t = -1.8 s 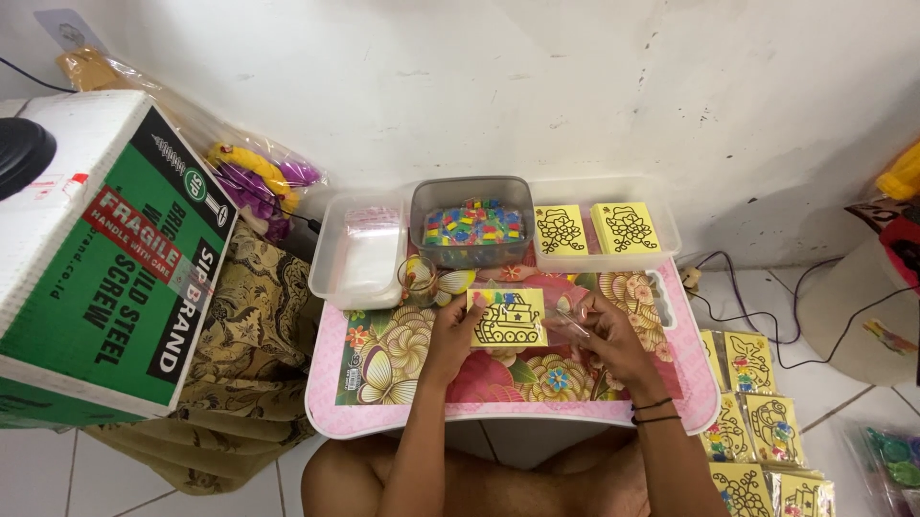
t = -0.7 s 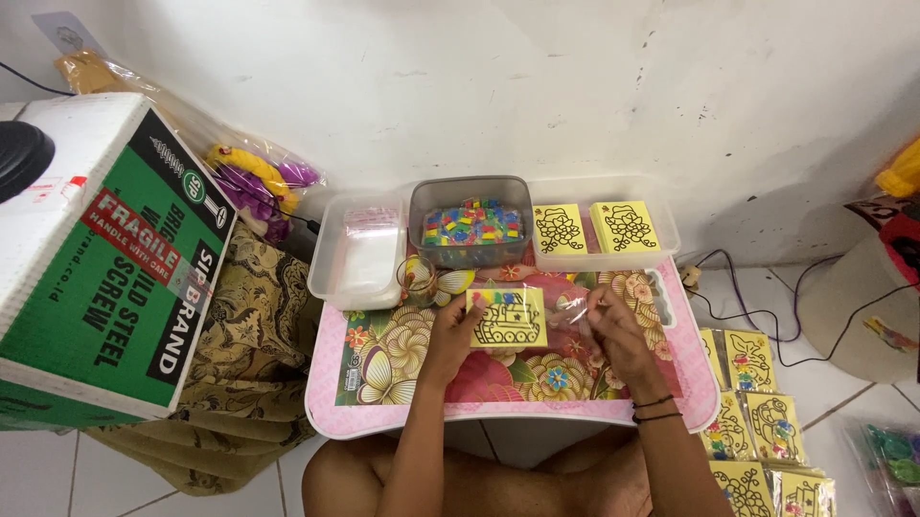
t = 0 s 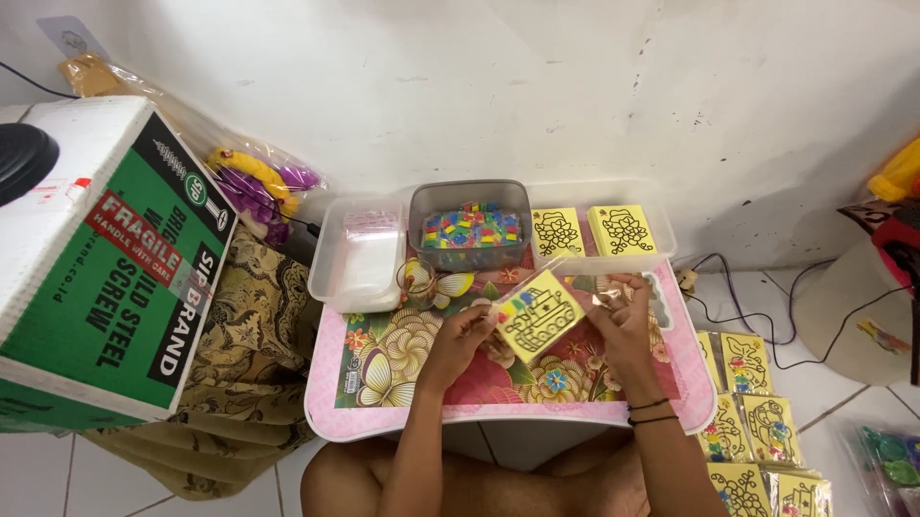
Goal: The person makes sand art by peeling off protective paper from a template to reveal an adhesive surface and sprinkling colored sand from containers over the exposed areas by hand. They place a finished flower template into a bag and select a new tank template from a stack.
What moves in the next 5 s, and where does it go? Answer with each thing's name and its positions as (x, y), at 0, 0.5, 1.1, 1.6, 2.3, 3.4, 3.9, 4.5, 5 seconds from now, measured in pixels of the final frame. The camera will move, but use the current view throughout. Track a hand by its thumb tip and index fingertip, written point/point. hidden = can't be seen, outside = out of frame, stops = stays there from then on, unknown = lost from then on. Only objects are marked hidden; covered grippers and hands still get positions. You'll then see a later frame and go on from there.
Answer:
yellow tank template with colored sand packets: (536, 316) (552, 349) (534, 339) (532, 340) (536, 343) (527, 353) (529, 355) (531, 349) (541, 343)
clear plastic bag: (548, 307) (552, 336) (532, 329) (531, 330) (535, 334) (527, 344) (529, 346) (531, 343) (541, 340)
left hand: (491, 317)/(498, 310) (505, 330)/(513, 323) (505, 327)/(504, 324) (503, 328)/(504, 324) (505, 330)/(503, 328) (497, 315)/(504, 306) (498, 319)/(500, 315) (495, 318)/(500, 314) (525, 351)/(527, 319)
right hand: (582, 299)/(614, 271) (582, 303)/(611, 271) (565, 330)/(575, 277) (558, 333)/(568, 279) (560, 325)/(568, 281) (551, 326)/(552, 311) (553, 325)/(552, 315) (557, 320)/(558, 304) (559, 316)/(563, 305)

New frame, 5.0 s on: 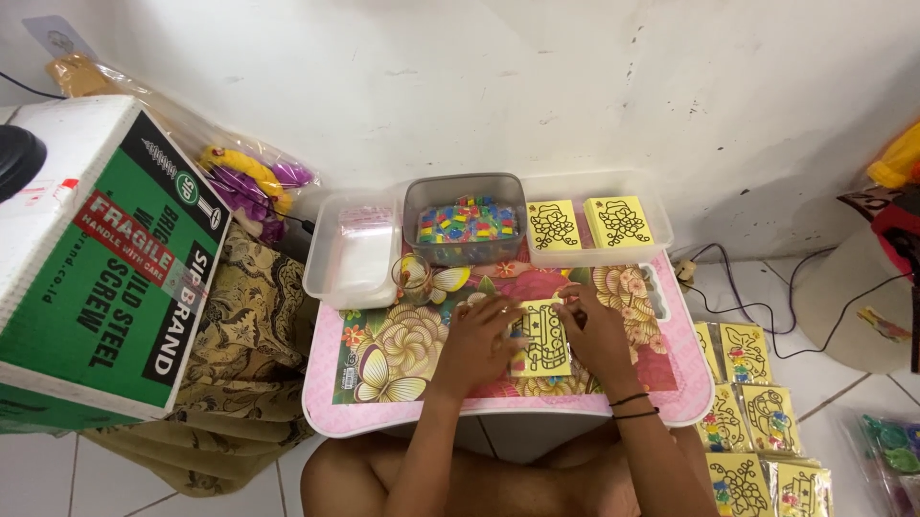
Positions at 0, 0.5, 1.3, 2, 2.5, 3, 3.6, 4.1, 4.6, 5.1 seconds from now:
left hand: (523, 347)/(525, 314) (526, 339)/(524, 311) (523, 340)/(524, 309) (518, 342)/(520, 305) (527, 344)/(524, 301) (533, 348)/(521, 303) (526, 332)/(526, 301) (529, 336)/(525, 304) (531, 335)/(526, 302) (532, 332)/(516, 289)
right hand: (556, 310)/(561, 300) (549, 317)/(538, 297) (547, 318)/(537, 295) (541, 329)/(536, 304) (542, 329)/(531, 303) (543, 328)/(534, 300) (535, 322)/(532, 295) (533, 322)/(532, 295) (552, 314)/(557, 290) (556, 312)/(559, 294)

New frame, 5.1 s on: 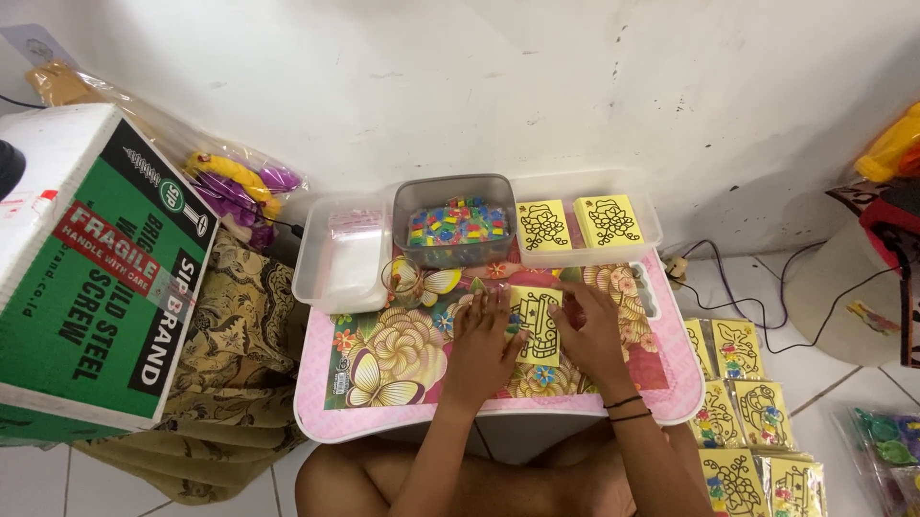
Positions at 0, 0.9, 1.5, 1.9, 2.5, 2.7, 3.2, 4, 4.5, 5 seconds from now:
yellow tank template with colored sand packets: (535, 326) (526, 328) (522, 327) (522, 328) (520, 329) (524, 336) (530, 349) (527, 345) (535, 331) (529, 331)
clear plastic bag: (535, 322) (526, 321) (522, 319) (522, 318) (520, 319) (525, 326) (528, 337) (526, 341) (535, 330) (529, 330)
left hand: (527, 332)/(510, 289) (511, 327)/(482, 275) (511, 335)/(480, 281) (509, 339)/(489, 286) (514, 332)/(480, 281) (530, 335)/(496, 288) (500, 320)/(474, 278) (491, 308)/(500, 305) (506, 327)/(515, 298) (537, 341)/(520, 305)
right hand: (551, 310)/(554, 292) (554, 313)/(548, 287) (536, 340)/(534, 293) (536, 340)/(533, 294) (536, 342)/(535, 297) (542, 329)/(539, 295) (545, 330)/(534, 297) (547, 320)/(545, 319) (552, 308)/(558, 305) (534, 319)/(533, 293)

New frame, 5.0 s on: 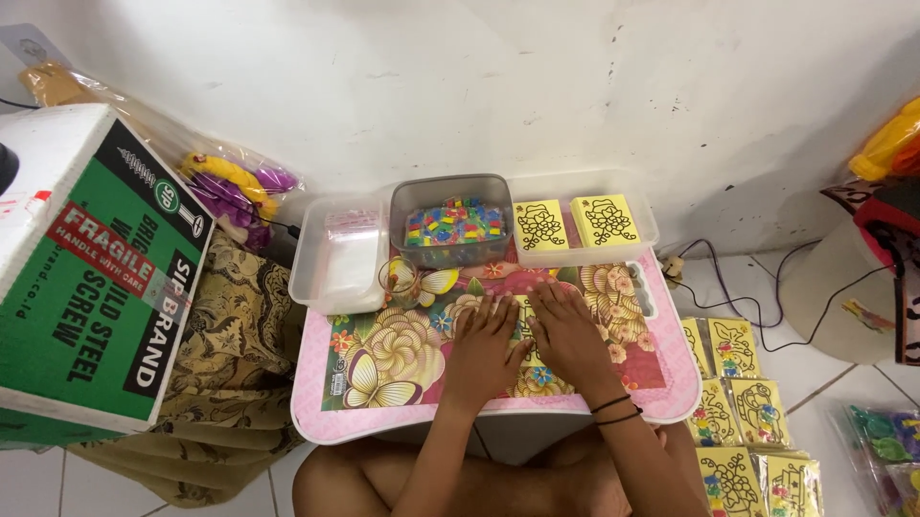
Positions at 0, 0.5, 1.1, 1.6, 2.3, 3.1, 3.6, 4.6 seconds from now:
yellow tank template with colored sand packets: (526, 330) (527, 330) (525, 330) (525, 330) (531, 331) (533, 334) (561, 325) (817, 475)
clear plastic bag: (526, 329) (527, 328) (525, 329) (525, 329) (531, 330) (533, 333) (561, 325) (817, 475)
left hand: (534, 340)/(517, 304) (517, 338)/(515, 300) (522, 336)/(511, 296) (521, 333)/(521, 304) (526, 336)/(521, 305) (538, 336)/(522, 307) (524, 328)/(516, 298) (516, 338)/(520, 314)
right hand: (530, 318)/(530, 292) (532, 314)/(530, 288) (533, 318)/(518, 292) (525, 324)/(524, 295) (542, 316)/(544, 291) (544, 309)/(544, 295) (588, 298)/(592, 281) (859, 474)/(863, 467)

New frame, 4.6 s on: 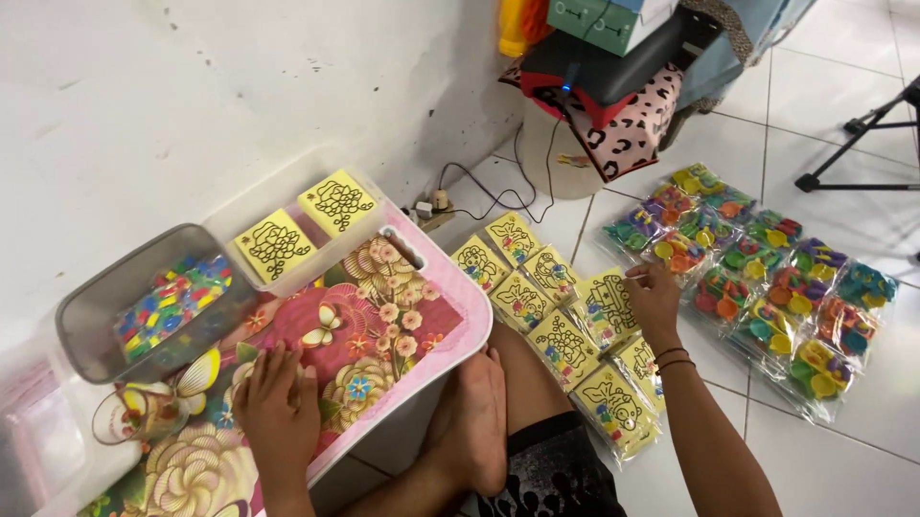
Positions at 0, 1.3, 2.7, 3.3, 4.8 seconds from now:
right hand: (629, 284)/(628, 277) (589, 306)/(597, 285) (557, 335)/(548, 315) (506, 323)/(505, 291) (480, 296)/(470, 276)

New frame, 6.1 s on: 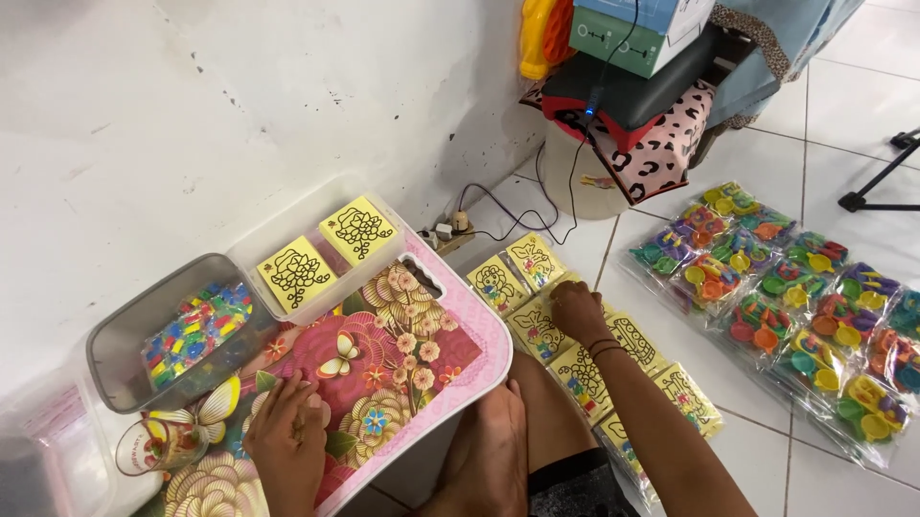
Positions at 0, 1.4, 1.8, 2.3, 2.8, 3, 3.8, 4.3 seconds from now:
clear plastic bag: hidden hidden hidden (103, 454) (120, 428) (122, 440) (335, 368) (333, 367)
left hand: (315, 414)/(313, 388) (311, 418)/(297, 385) (240, 434)/(240, 416) (100, 451)/(91, 451) (148, 454)/(126, 457) (128, 442)/(102, 460) (318, 404)/(312, 382) (318, 406)/(297, 371)
right hand: (558, 306)/(553, 302) (344, 364)/(331, 359) (343, 363)/(343, 355) (339, 354)/(341, 351) (345, 348)/(345, 348) (343, 349)/(343, 350) (371, 328)/(351, 349) (351, 343)/(347, 339)

